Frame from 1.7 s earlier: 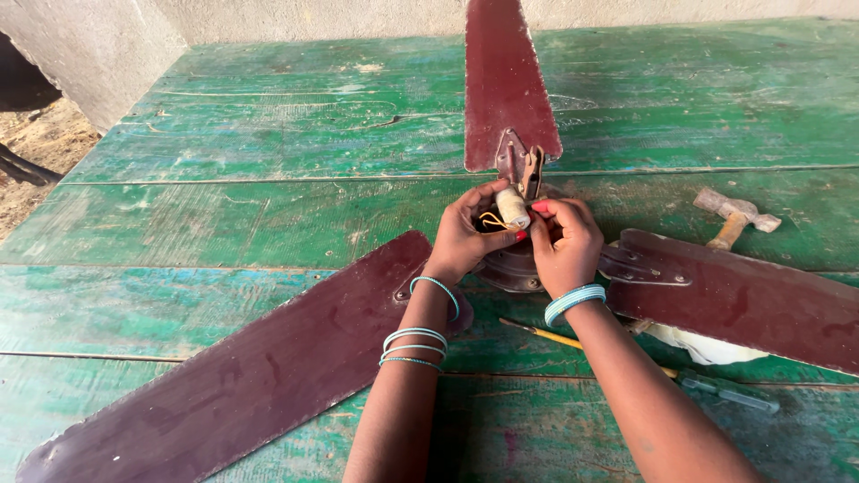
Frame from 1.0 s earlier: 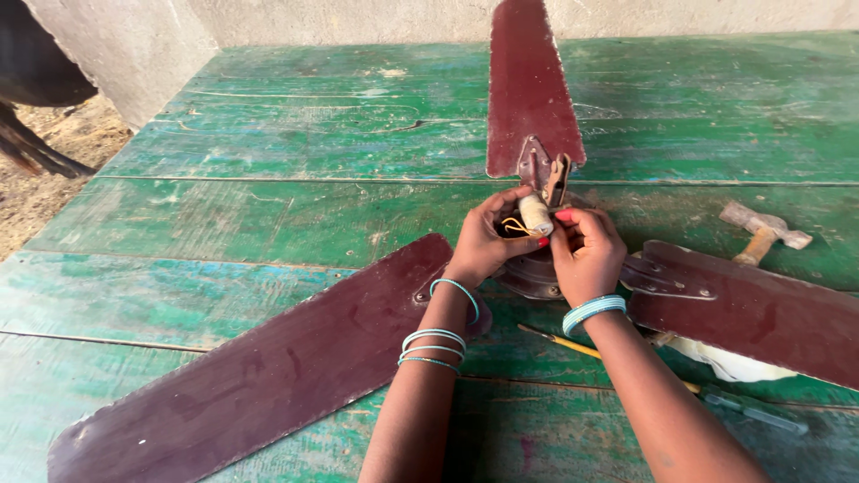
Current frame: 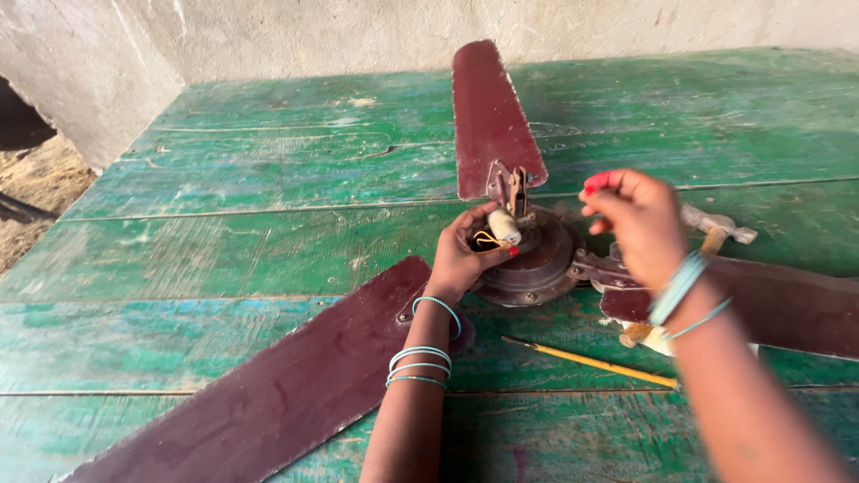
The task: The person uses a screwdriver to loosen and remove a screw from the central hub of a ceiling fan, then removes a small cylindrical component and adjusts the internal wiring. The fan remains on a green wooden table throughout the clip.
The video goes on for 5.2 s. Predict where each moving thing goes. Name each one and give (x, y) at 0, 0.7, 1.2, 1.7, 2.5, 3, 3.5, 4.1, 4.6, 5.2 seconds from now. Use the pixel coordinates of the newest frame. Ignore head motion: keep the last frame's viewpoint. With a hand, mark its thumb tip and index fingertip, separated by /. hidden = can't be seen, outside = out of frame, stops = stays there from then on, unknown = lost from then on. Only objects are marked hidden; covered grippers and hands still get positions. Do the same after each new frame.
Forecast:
white cylindrical capacitor with yellow wires: (503, 228) (505, 226) (501, 226) (504, 227) (506, 228) (509, 232) (508, 235) (503, 240) (516, 237) (602, 219)
left hand: (513, 251)/(499, 203) (515, 248)/(502, 201) (511, 249)/(498, 201) (513, 250)/(500, 203) (514, 251)/(503, 205) (517, 253)/(506, 208) (517, 259)/(507, 209) (513, 265)/(503, 216) (529, 265)/(516, 216) (616, 248)/(601, 192)
right hand: (594, 195)/(590, 192) (601, 210)/(598, 211) (609, 230)/(604, 222) (601, 230)/(602, 228) (535, 228)/(527, 216) (538, 229)/(531, 216) (541, 234)/(532, 223) (536, 239)/(527, 229) (553, 235)/(540, 224) (645, 217)/(625, 207)

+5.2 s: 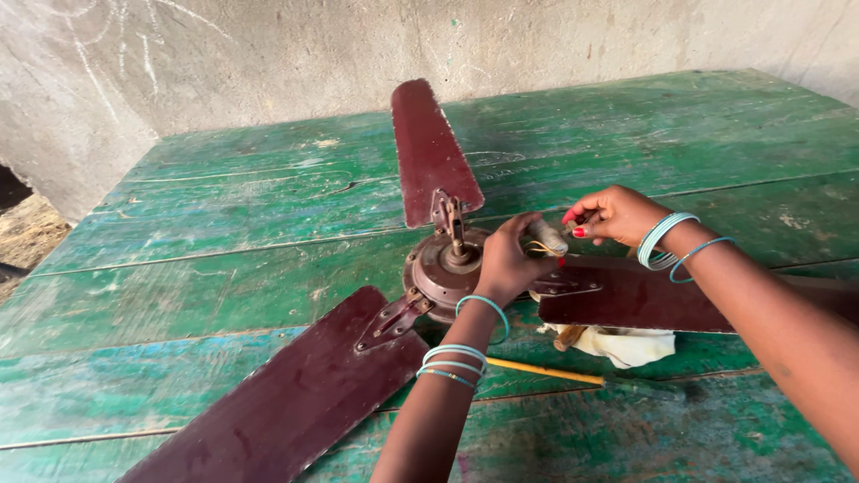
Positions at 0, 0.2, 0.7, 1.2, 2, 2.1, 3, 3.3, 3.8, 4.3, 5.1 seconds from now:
white cylindrical capacitor with yellow wires: (548, 237) (560, 229) (569, 223) (558, 234) stops
yellow screwdriver with green handle: (570, 376) (570, 376) (570, 376) (570, 376) (570, 376) (572, 379) (538, 340) (525, 362) (507, 371) (506, 377) (508, 370)
left hand: (554, 265)/(536, 214) (568, 253)/(554, 200) (551, 238)/(553, 196) (544, 241)/(562, 214) (386, 261)/(382, 244) (390, 263)/(387, 247) (409, 269)/(405, 254) (410, 269)/(405, 253) (409, 266)/(406, 254) (418, 266)/(412, 261) (419, 258)/(415, 260)
right hand: (583, 233)/(565, 225) (592, 228)/(581, 220) (600, 234)/(594, 228) (587, 235)/(590, 222) (479, 349)/(492, 336) (485, 382)/(490, 358) (496, 281)/(494, 275) (469, 304)/(463, 296) (449, 314)/(446, 305) (449, 321)/(446, 307) (449, 304)/(452, 291)

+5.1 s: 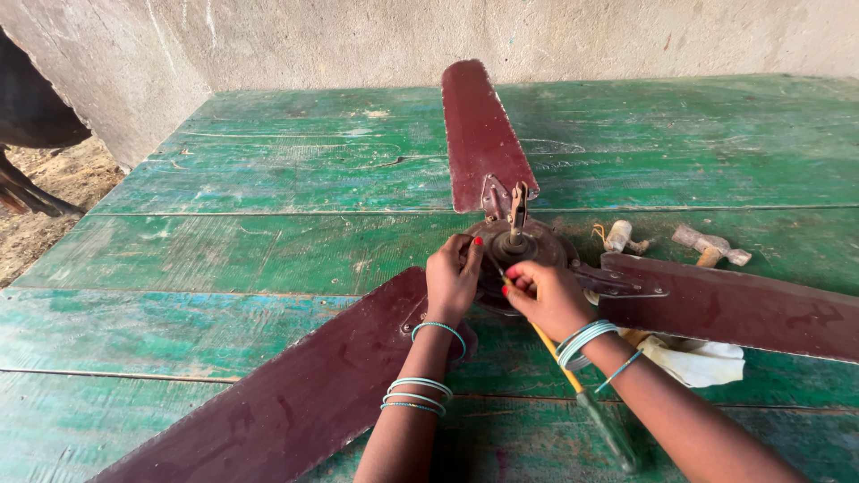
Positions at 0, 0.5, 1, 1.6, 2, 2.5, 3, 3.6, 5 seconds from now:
yellow screwdriver with green handle: (564, 368) (567, 402) (562, 403) (588, 409) (588, 407) stops
left hand: (478, 242)/(473, 244) (478, 245)/(473, 241) (478, 244)/(473, 241) (478, 244)/(473, 241) (477, 246)/(473, 243) (497, 208)/(492, 200) (517, 193)/(520, 186) (518, 205)/(509, 184) (521, 206)/(505, 184)
right hand: (505, 292)/(509, 279) (492, 332)/(495, 315) (495, 344)/(495, 318) (508, 365)/(504, 343) (517, 369)/(513, 346) (554, 189)/(546, 183) (542, 195)/(541, 186) (537, 194)/(526, 180) (533, 198)/(525, 186)

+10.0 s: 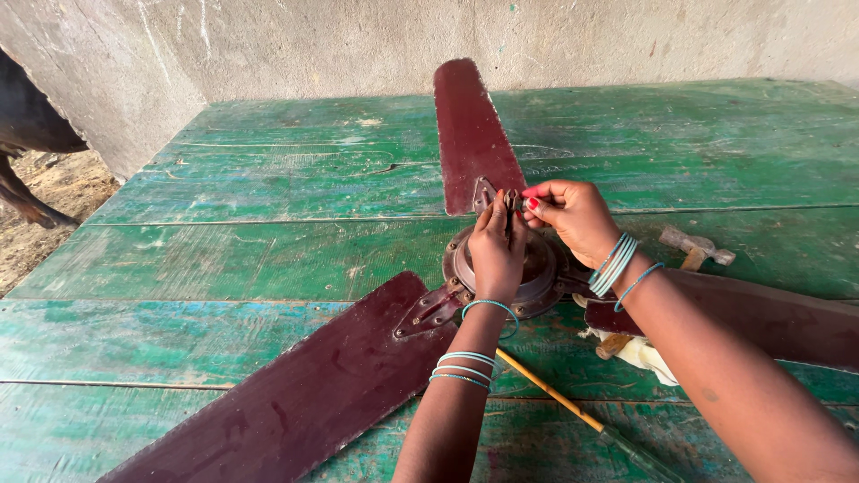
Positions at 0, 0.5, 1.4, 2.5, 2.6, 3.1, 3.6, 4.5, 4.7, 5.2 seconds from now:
right hand: (532, 204)/(523, 196) (533, 203)/(525, 197) (535, 198)/(526, 198) (527, 199)/(520, 201) (532, 198)/(523, 201) (537, 193)/(529, 201) (535, 190)/(526, 200) (531, 185)/(527, 203) (531, 193)/(528, 195) (533, 198)/(530, 197)

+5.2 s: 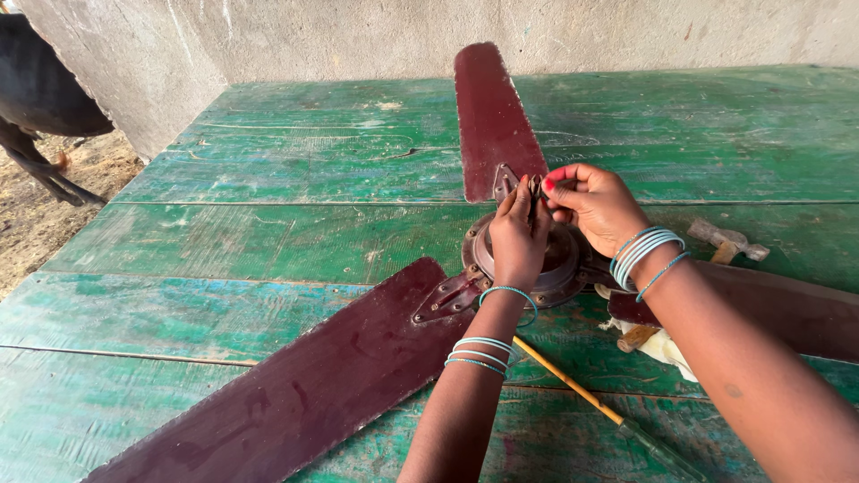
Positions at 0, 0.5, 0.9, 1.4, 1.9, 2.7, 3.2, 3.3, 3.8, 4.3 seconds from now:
small metal nut: (546, 188) (548, 187) (564, 196) (549, 201) (549, 202) (550, 203) (549, 203) (547, 203) (550, 202) (559, 195)
metal bolt: hidden hidden hidden (530, 190) (526, 193) (523, 190) (521, 189) (519, 186) (500, 186) (541, 195)
left hand: (542, 203)/(525, 174) (542, 203)/(524, 175) (538, 201)/(526, 175) (526, 192)/(527, 180) (518, 193)/(524, 182) (512, 189)/(519, 181) (511, 192)/(515, 183) (507, 191)/(512, 183) (488, 190)/(492, 179) (524, 200)/(526, 185)
right hand: (555, 186)/(552, 185) (560, 185)/(555, 180) (572, 190)/(567, 188) (562, 203)/(552, 193) (561, 202)/(553, 189) (560, 205)/(551, 193) (558, 206)/(549, 194) (559, 206)/(550, 193) (561, 203)/(553, 192) (569, 199)/(561, 186)

